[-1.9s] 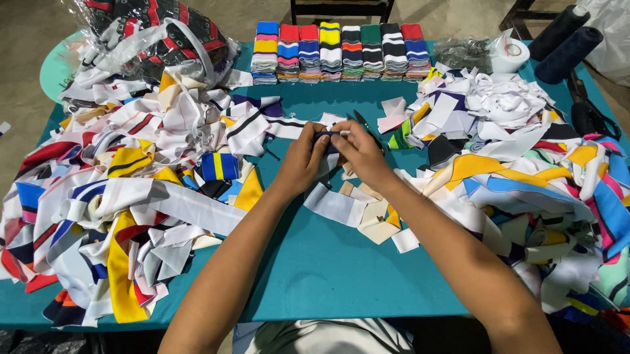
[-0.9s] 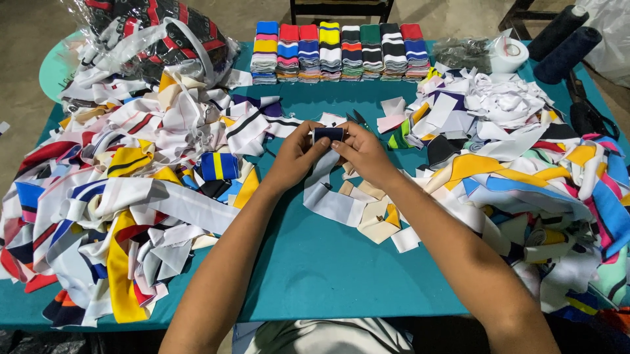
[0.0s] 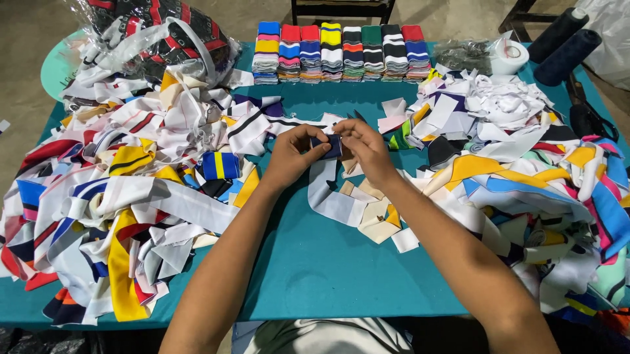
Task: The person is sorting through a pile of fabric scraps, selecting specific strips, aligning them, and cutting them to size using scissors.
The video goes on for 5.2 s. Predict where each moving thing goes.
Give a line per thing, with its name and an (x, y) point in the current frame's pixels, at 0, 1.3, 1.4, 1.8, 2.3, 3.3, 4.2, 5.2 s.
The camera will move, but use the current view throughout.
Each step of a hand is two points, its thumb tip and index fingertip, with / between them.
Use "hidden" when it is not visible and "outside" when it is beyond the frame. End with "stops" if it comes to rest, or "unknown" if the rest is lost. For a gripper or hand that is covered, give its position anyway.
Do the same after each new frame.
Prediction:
navy and white fabric strip: (329, 148) (328, 149) (326, 148) (302, 143) (315, 145) (335, 144) (335, 155) (328, 144)
left hand: (328, 147)/(328, 138) (330, 140)/(331, 132) (320, 134)/(321, 122) (276, 115)/(272, 102) (304, 126)/(300, 108) (330, 145)/(331, 137) (328, 146)/(330, 137) (325, 138)/(328, 139)
right hand: (348, 137)/(336, 129) (320, 153)/(322, 119) (320, 161)/(319, 127) (320, 174)/(313, 159) (351, 171)/(347, 175) (343, 136)/(343, 133) (350, 142)/(339, 137) (334, 142)/(326, 141)

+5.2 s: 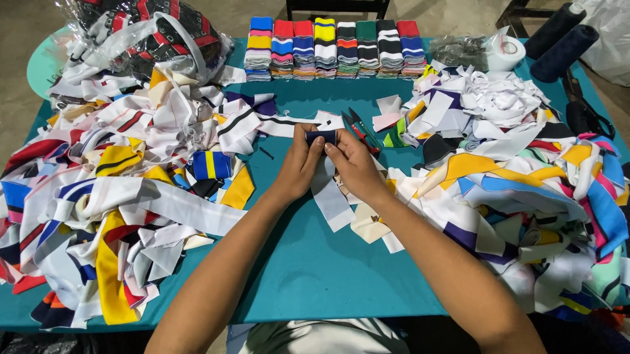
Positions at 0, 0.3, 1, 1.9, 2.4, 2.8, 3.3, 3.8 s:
navy and white fabric strip: (322, 143) (323, 142) (329, 141) (328, 152) (326, 147) (324, 145) (298, 135) (313, 135)
left hand: (318, 137)/(322, 138) (319, 136)/(320, 137) (327, 142)/(329, 134) (324, 143)/(325, 138) (323, 140)/(326, 137) (329, 143)/(331, 140) (283, 123)/(286, 118) (308, 131)/(308, 125)
right hand: (327, 141)/(319, 139) (327, 144)/(319, 140) (334, 138)/(331, 132) (338, 138)/(330, 130) (338, 139)/(329, 141) (332, 140)/(325, 131) (307, 172)/(302, 175) (333, 145)/(333, 126)

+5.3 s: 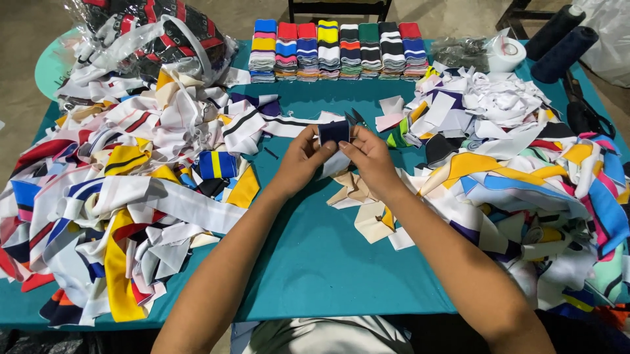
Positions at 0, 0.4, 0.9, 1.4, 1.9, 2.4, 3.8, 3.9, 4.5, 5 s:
navy and white fabric strip: (334, 137) (335, 140) (336, 152) (334, 147) (334, 140) (334, 136) (336, 142) (336, 144) (323, 132) (313, 123)
left hand: (337, 139)/(337, 136) (330, 143)/(332, 134) (326, 145)/(337, 138) (333, 141)/(334, 127) (331, 136)/(334, 133) (335, 145)/(334, 137) (332, 142)/(328, 139) (332, 146)/(330, 142) (320, 133)/(318, 126) (308, 125)/(308, 121)
right hand: (339, 141)/(336, 136) (343, 144)/(340, 134) (348, 145)/(344, 137) (353, 139)/(340, 128) (340, 140)/(334, 142) (342, 139)/(336, 134) (337, 147)/(334, 143) (339, 149)/(334, 142) (339, 145)/(341, 131) (309, 188)/(305, 141)

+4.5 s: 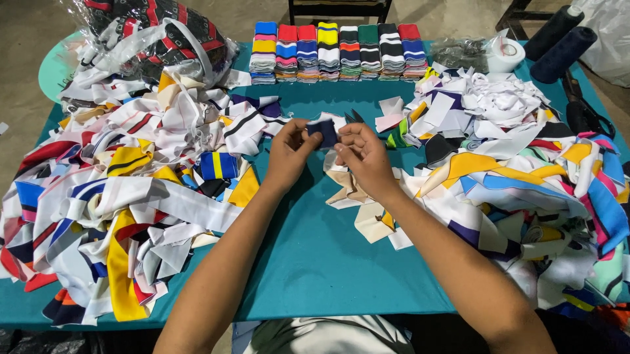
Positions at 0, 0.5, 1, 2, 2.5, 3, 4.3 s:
navy and white fabric strip: (322, 134) (312, 124) (315, 123) (348, 81) (367, 19) (366, 29) (363, 26)
left hand: (319, 135)/(317, 128) (307, 127)/(307, 123) (310, 127)/(312, 124) (302, 121)/(308, 117) (303, 121)/(310, 121) stops
right hand: (338, 146)/(339, 132) (308, 189)/(304, 143) (311, 180)/(316, 128) (351, 113)/(359, 81) (362, 64)/(371, 20) (359, 67)/(369, 29) (357, 44)/(369, 22)

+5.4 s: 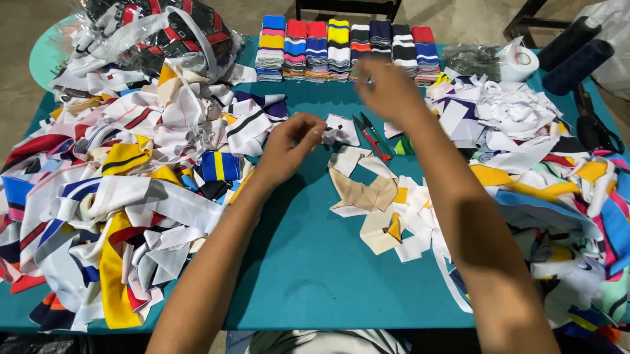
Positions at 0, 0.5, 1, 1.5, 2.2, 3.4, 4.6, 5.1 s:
white fabric strip with black stripe: (264, 120) (280, 124) (294, 95) (317, 127) (332, 107) (312, 121) (291, 144) (321, 160)
left hand: (321, 129)/(327, 129) (252, 145)/(246, 127) (180, 87)/(185, 84) (263, 126)/(252, 101) (169, 84)/(168, 76) (278, 126)/(282, 138) (260, 105)/(259, 108) (332, 160)/(332, 168)
right hand: (360, 86)/(355, 69) (321, 144)/(321, 132) (389, 101)/(385, 95) (407, 76)/(407, 84) (524, 32)/(523, 7) (330, 162)/(355, 99) (296, 232)/(288, 186) (327, 146)/(326, 158)

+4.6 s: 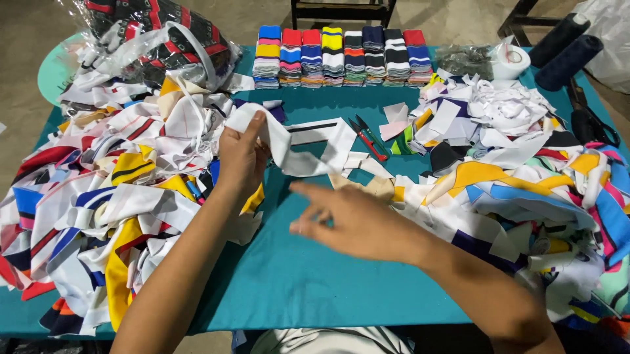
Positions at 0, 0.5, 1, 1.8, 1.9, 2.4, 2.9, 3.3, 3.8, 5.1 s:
white fabric strip with black stripe: (290, 148) (320, 161) (340, 160) (321, 160) (323, 161) (333, 155) (335, 161) (339, 157) (331, 158) (333, 167)
left hand: (260, 111)/(259, 114) (331, 162)/(331, 170) (313, 205)/(324, 201) (327, 137)/(318, 151) (327, 135)/(316, 150) (326, 132)/(333, 137) (328, 143)/(335, 134) (333, 146)/(331, 126) (322, 133)/(327, 140) (333, 146)/(328, 162)
right hand: (296, 230)/(288, 187) (325, 149)/(325, 160) (402, 107)/(405, 103) (330, 155)/(323, 147) (331, 154)/(326, 149) (339, 144)/(338, 133) (355, 148)/(338, 143) (356, 151)/(338, 132) (343, 144)/(338, 142) (342, 143)/(336, 155)

